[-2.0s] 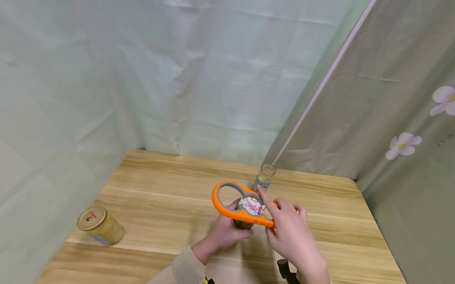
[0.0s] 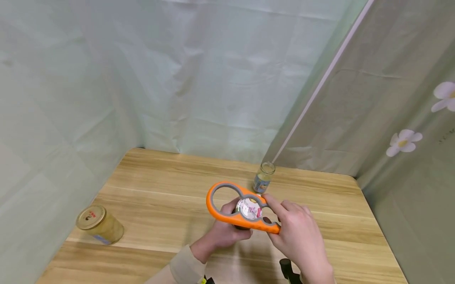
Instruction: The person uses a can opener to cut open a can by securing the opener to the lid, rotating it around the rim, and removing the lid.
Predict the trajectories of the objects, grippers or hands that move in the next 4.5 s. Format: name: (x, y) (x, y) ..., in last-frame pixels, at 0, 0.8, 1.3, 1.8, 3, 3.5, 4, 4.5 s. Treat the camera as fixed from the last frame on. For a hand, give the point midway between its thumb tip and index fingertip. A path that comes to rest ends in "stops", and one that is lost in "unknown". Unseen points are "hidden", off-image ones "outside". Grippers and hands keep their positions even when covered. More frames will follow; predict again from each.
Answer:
orange and grey jar opener: (246, 208) (247, 215) (249, 219) (250, 220) (252, 214) (262, 201) (274, 193) (283, 188)
small glass jar of brown jam: (241, 225) (239, 222) (239, 225) (240, 226) (245, 228) (246, 223) (245, 213) (236, 196)
white jar lid with colourful print: (249, 208) (250, 216) (252, 219) (253, 220) (257, 214) (266, 203) (280, 195) (287, 191)
left hand: (248, 218) (250, 224) (253, 228) (253, 229) (253, 229) (250, 228) (248, 217) (238, 199)
right hand: (260, 211) (260, 212) (260, 213) (262, 215) (264, 209) (275, 203) (285, 199) (292, 197)

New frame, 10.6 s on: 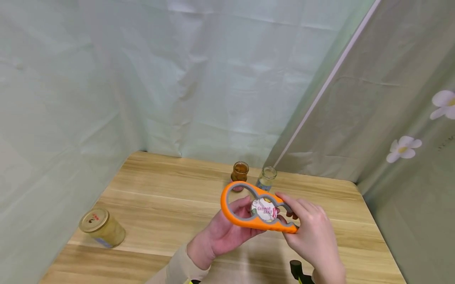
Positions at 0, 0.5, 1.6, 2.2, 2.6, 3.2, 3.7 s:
orange and grey jar opener: (260, 208) (259, 210) (258, 212) (258, 211) (259, 211) (271, 205) (275, 204)
white jar lid with colourful print: (264, 210) (263, 211) (263, 212) (262, 213) (263, 213) (251, 200) (236, 188)
left hand: (254, 197) (257, 199) (256, 203) (256, 203) (257, 205) (242, 192) (231, 183)
right hand: (271, 208) (272, 209) (270, 211) (275, 210) (278, 209) (287, 204) (287, 205)

